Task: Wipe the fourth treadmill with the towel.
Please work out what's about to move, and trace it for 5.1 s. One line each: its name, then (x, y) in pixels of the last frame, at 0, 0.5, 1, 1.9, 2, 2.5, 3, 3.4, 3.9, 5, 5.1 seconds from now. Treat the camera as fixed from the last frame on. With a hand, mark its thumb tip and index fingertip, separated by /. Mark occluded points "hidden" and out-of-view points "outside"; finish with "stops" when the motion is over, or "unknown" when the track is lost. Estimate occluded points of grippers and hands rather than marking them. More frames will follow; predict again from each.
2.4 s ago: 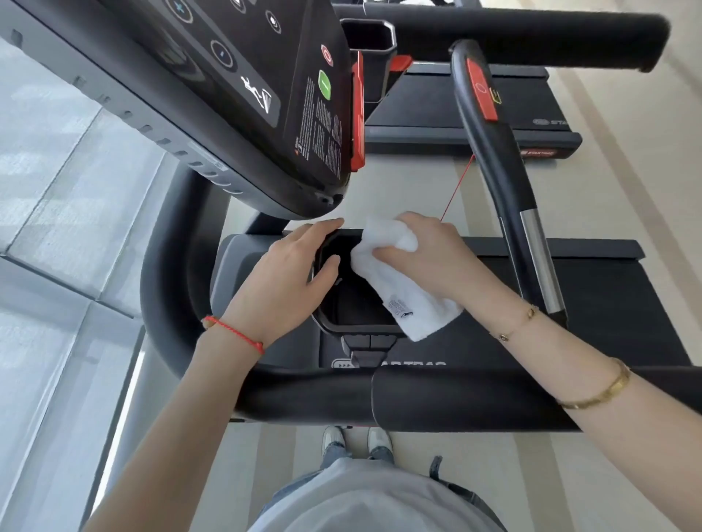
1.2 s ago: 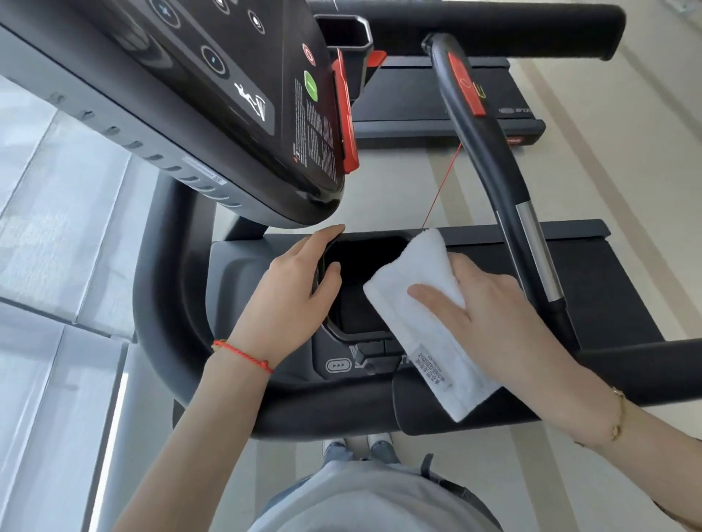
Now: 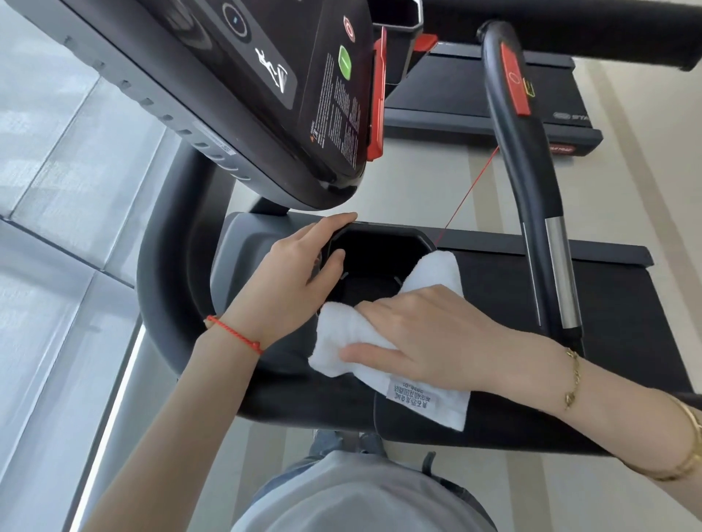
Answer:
white towel: (389, 346) (425, 330) (426, 287) (387, 267) (402, 271) (416, 277) (425, 284) (432, 296) (409, 302) (410, 287) (417, 294)
left hand: (340, 251)/(356, 211) (341, 252)/(354, 210) (341, 249)/(346, 211) (335, 261)/(335, 226) (335, 258)/(337, 223) (333, 258)/(337, 225) (335, 258)/(339, 227) (335, 259)/(337, 227) (330, 257)/(334, 225) stops
right hand: (335, 345)/(390, 335) (399, 305)/(409, 303) (406, 269)/(436, 233) (343, 240)/(358, 221) (362, 239)/(385, 231) (383, 245)/(401, 241) (401, 250)/(417, 256) (424, 264)/(419, 232) (364, 293)/(375, 292) (376, 287)/(392, 297) (390, 263)/(378, 247)

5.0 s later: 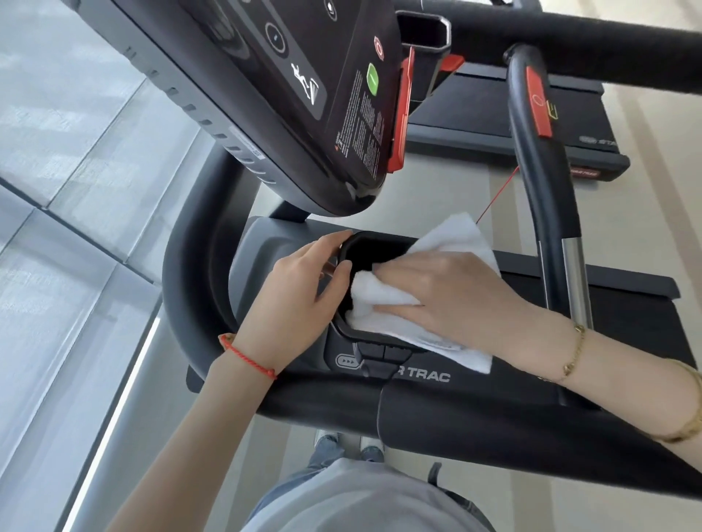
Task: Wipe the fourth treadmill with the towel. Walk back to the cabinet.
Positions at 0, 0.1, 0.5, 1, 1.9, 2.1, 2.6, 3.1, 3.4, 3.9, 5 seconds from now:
white towel: (422, 296) (428, 302) (406, 271) (419, 278) (453, 341) (469, 371) outside outside outside outside outside
left hand: (344, 264)/(352, 233) (345, 263)/(353, 233) (347, 264)/(354, 231) (346, 262)/(356, 233) (346, 295)/(354, 259) (356, 309)/(372, 278) (501, 434)/(528, 411) outside outside outside outside
right hand: (389, 294)/(404, 304) (404, 270)/(393, 254) (370, 255)/(378, 221) (385, 251)/(410, 242) (424, 321)/(463, 293) (448, 352)/(496, 314) outside/(701, 522) outside outside outside outside

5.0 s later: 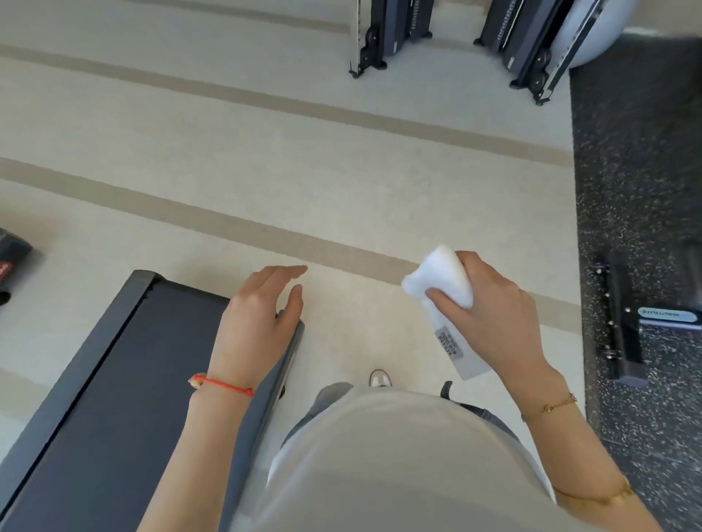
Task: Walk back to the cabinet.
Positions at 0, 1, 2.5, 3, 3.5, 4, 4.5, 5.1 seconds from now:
white towel: (445, 305) (313, 31) outside outside outside outside outside outside
left hand: (293, 289)/(302, 270) (219, 42)/(222, 33) outside outside outside outside outside outside
right hand: (435, 290)/(454, 269) (305, 25)/(311, 14) outside outside outside outside outside outside

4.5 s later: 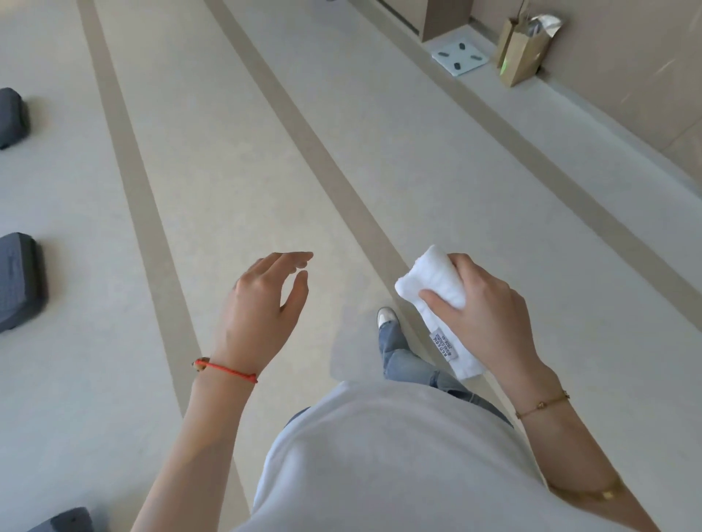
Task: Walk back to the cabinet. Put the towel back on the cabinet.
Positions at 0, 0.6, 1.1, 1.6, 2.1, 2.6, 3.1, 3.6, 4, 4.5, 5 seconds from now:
white towel: (439, 305) (411, 73) outside outside outside outside outside outside outside outside outside
left hand: (297, 274)/(307, 260) (318, 46)/(324, 44) outside outside outside outside outside outside outside outside outside
right hand: (426, 291)/(447, 277) (402, 63)/(417, 56) outside outside outside outside outside outside outside outside outside

